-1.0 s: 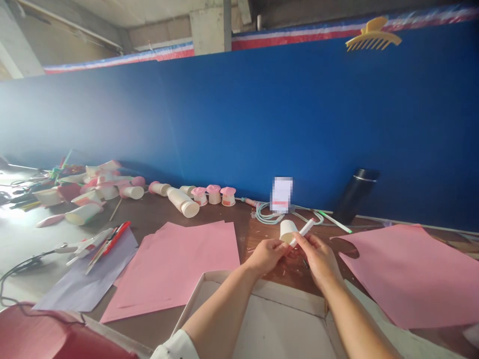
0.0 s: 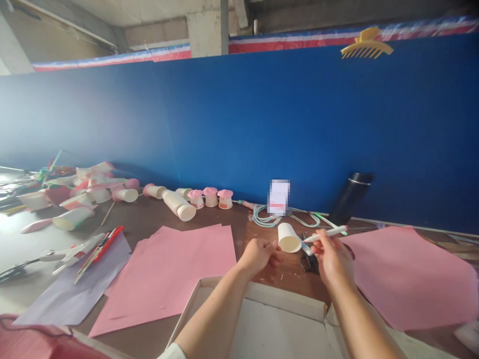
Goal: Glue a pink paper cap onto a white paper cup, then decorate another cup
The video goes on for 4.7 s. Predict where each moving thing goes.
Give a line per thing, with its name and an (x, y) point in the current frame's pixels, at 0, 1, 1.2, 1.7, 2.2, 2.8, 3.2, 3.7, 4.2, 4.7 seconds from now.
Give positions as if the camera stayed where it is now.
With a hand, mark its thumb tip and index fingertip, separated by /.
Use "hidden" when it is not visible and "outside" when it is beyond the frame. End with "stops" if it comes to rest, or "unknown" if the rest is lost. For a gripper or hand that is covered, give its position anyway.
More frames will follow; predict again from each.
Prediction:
white paper cup: (289, 237) (289, 237) (289, 237) (286, 223) (273, 224) (275, 228) stops
white marker with pink end: (326, 233) (304, 244) (304, 243) (309, 250) (296, 254) (311, 247) (307, 251) stops
right hand: (320, 225)/(318, 231) (297, 241)/(301, 235) (298, 239)/(299, 239) (299, 238)/(301, 238) (289, 243)/(288, 240) (297, 239)/(297, 227) (291, 241)/(292, 231) (289, 242)/(291, 236) stops

